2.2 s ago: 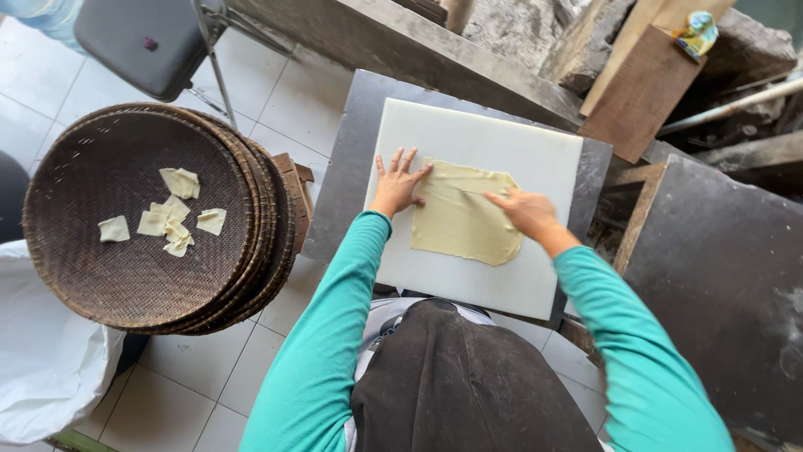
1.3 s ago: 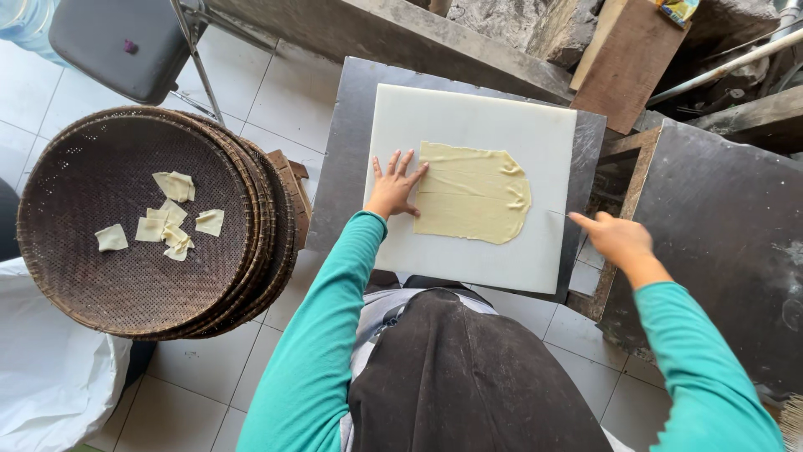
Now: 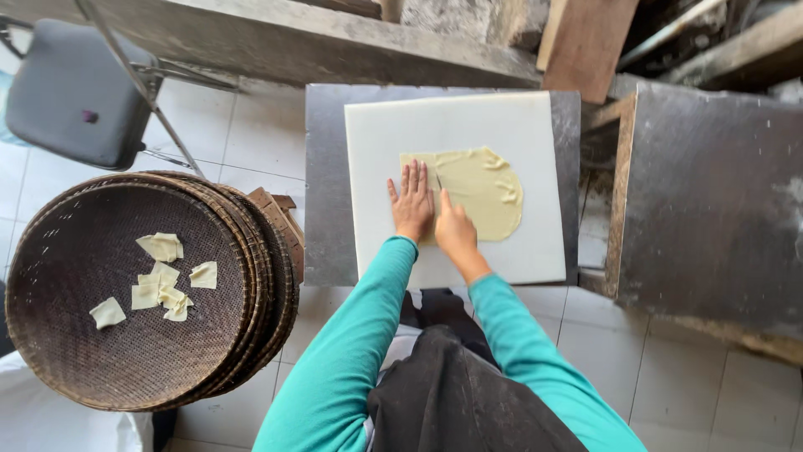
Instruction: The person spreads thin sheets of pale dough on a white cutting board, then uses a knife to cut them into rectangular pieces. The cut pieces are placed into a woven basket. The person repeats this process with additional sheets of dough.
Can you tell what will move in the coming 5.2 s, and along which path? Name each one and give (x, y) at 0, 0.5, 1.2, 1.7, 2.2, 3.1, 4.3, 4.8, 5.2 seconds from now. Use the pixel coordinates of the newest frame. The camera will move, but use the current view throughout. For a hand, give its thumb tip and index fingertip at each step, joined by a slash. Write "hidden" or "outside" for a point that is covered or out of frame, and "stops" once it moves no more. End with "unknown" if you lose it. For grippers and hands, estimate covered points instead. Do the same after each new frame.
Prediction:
knife with teal handle: (443, 191) (487, 179) (573, 218) (642, 249) stops
white cutting board: (455, 191) (455, 191) (455, 191) (449, 217) (459, 249) (322, 250) hidden (418, 189) (418, 189)
small pale dough sheet: (464, 195) (464, 195) (464, 195) (453, 219) (454, 260) (180, 333) hidden hidden hidden
left hand: (429, 191)/(421, 165) (469, 199)/(462, 169) (466, 193)/(458, 167) (363, 278)/(343, 273) (355, 300)/(359, 308) (292, 379)/(310, 371) unknown
right hand: (443, 218)/(446, 192) (488, 201)/(490, 176) (548, 291)/(564, 273) (579, 249)/(599, 237) (534, 243)/(552, 251) (369, 178)/(364, 161) outside outside unknown

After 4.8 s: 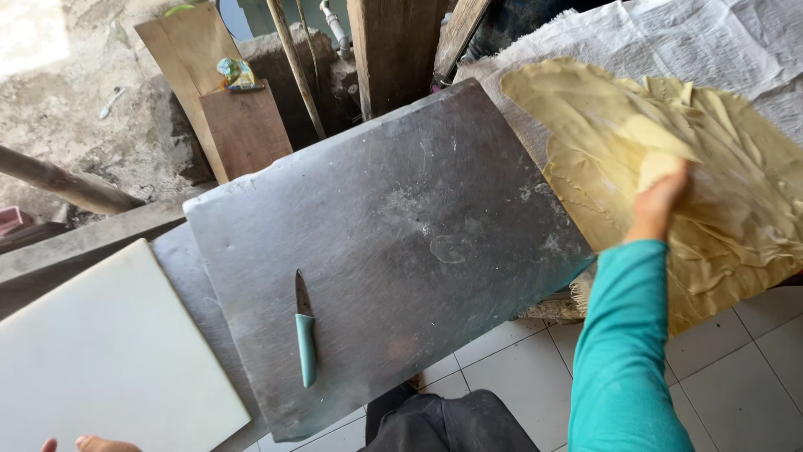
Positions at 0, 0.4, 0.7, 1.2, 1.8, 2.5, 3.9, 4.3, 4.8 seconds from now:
knife with teal handle: (305, 330) (305, 330) (305, 330) (305, 330) (305, 330) (305, 330) (293, 304) (227, 321) (162, 365)
long pale dough sheet: (657, 151) (504, 269) outside outside outside (25, 431) outside outside outside

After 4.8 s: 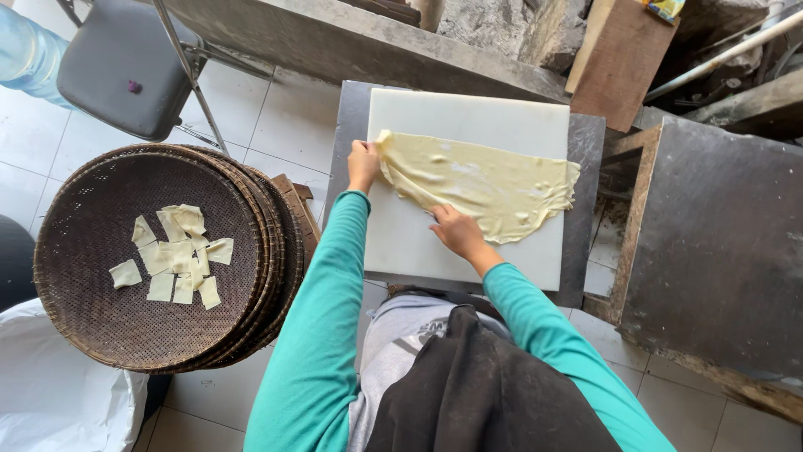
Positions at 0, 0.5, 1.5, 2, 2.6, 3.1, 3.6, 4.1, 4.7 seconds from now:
knife with teal handle: (535, 216) (443, 202) (481, 169) (470, 180) (475, 278) (457, 208) (530, 259) (535, 188) (543, 175)
long pale dough sheet: (477, 183) (456, 161) (455, 157) (462, 142) (462, 142) (462, 142) (492, 217) (505, 245) (496, 243)
left hand: (372, 138)/(368, 143) (364, 145)/(360, 145) (375, 146)/(362, 117) (450, 171)/(496, 162) (488, 161)/(491, 152) (440, 88)/(441, 71) (426, 218)/(409, 197) (438, 239)/(415, 215) (422, 229)/(415, 201)
right hand: (431, 230)/(436, 215) (436, 214)/(437, 207) (477, 181)/(484, 181) (465, 200)/(473, 175) (468, 280)/(479, 281) (447, 220)/(463, 219) (521, 271)/(539, 270) (527, 208)/(538, 203) (537, 190)/(544, 188)

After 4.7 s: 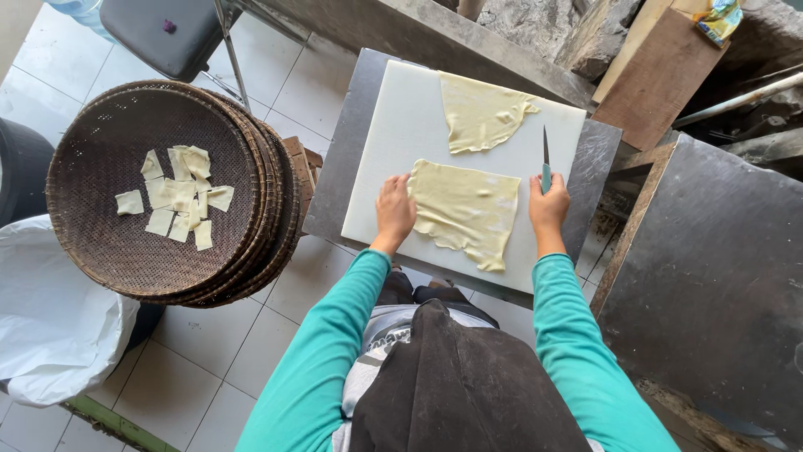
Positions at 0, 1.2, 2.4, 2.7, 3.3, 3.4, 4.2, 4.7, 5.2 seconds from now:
knife with teal handle: (546, 164) (516, 250) (550, 245) (429, 199) (529, 210) (481, 202) (442, 279) (477, 194) (466, 286)
left hand: (411, 202)/(407, 172) (417, 211)/(404, 208) (407, 232)/(416, 186) (408, 216)/(417, 173) (415, 203)/(418, 165) (426, 201)/(428, 167) (440, 209)/(439, 181) (462, 216)/(462, 186) (463, 221)/(462, 192)
right hand: (533, 177)/(542, 176) (502, 263)/(522, 263) (571, 262)/(551, 243) (449, 205)/(424, 199) (539, 234)/(535, 211) (486, 219)/(485, 197) (434, 307)/(443, 281) (474, 207)/(482, 190) (456, 314)/(469, 289)

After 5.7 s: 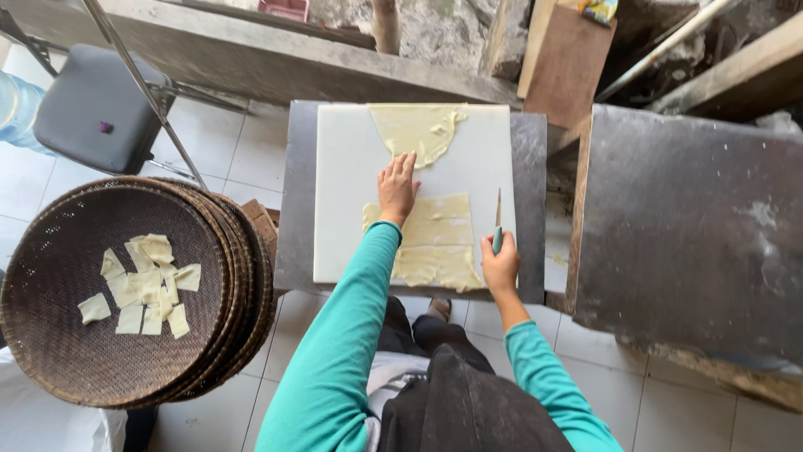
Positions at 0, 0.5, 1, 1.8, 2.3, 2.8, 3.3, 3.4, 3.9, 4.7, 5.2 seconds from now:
knife with teal handle: (498, 226) (452, 135) (458, 134) (462, 119) (485, 135) (480, 87) (395, 159) (387, 159) (381, 162) (443, 174) (385, 130)
tapered half sheet of dough: (417, 131) (416, 127) (419, 123) (401, 133) (424, 147) (414, 124) (412, 141) (412, 141) (413, 138) (403, 129) (403, 129)
left hand: (417, 184)/(412, 158) (399, 153)/(381, 146) (398, 134)/(417, 138) (362, 116)/(359, 115) (388, 159)/(377, 155) (373, 152)/(361, 130) (366, 181)/(369, 137) (368, 174)/(361, 142) (374, 142)/(372, 138) (363, 188)/(374, 145) (374, 157)/(382, 113)
right hand: (484, 240)/(491, 241) (430, 150)/(455, 153) (441, 155)/(446, 153) (451, 135)/(464, 137) (466, 149)/(479, 149) (474, 105)/(486, 103) (414, 168)/(400, 154) (408, 168)/(389, 159) (408, 172)/(377, 161) (470, 187)/(442, 176) (405, 136)/(385, 129)

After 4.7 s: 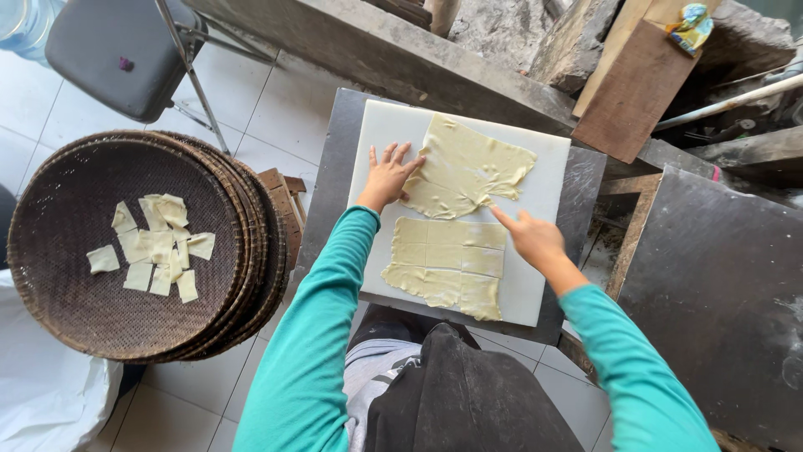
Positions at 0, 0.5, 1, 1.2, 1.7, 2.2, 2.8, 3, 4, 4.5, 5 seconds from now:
knife with teal handle: (493, 208) (442, 148) (542, 213) (493, 173) (450, 148) (417, 228) (453, 216) (452, 207) (481, 171) (520, 159) (518, 236)
left hand: (404, 201)/(424, 158) (421, 170)/(439, 124) (423, 166)/(442, 120) (438, 143)/(443, 109) (438, 159)/(447, 134) (440, 158)/(448, 132) (449, 190)/(459, 164) (451, 192)/(460, 166) (481, 153)/(491, 130) (503, 177)/(512, 141) (493, 159)/(501, 132)
right hand: (519, 228)/(493, 210) (462, 159)/(441, 146) (551, 234)/(547, 211) (491, 189)/(497, 165) (440, 167)/(456, 151) (404, 257)/(423, 236) (444, 233)/(459, 213) (440, 229)/(458, 210) (467, 191)/(485, 175) (506, 173)/(523, 158) (497, 243)/(531, 239)

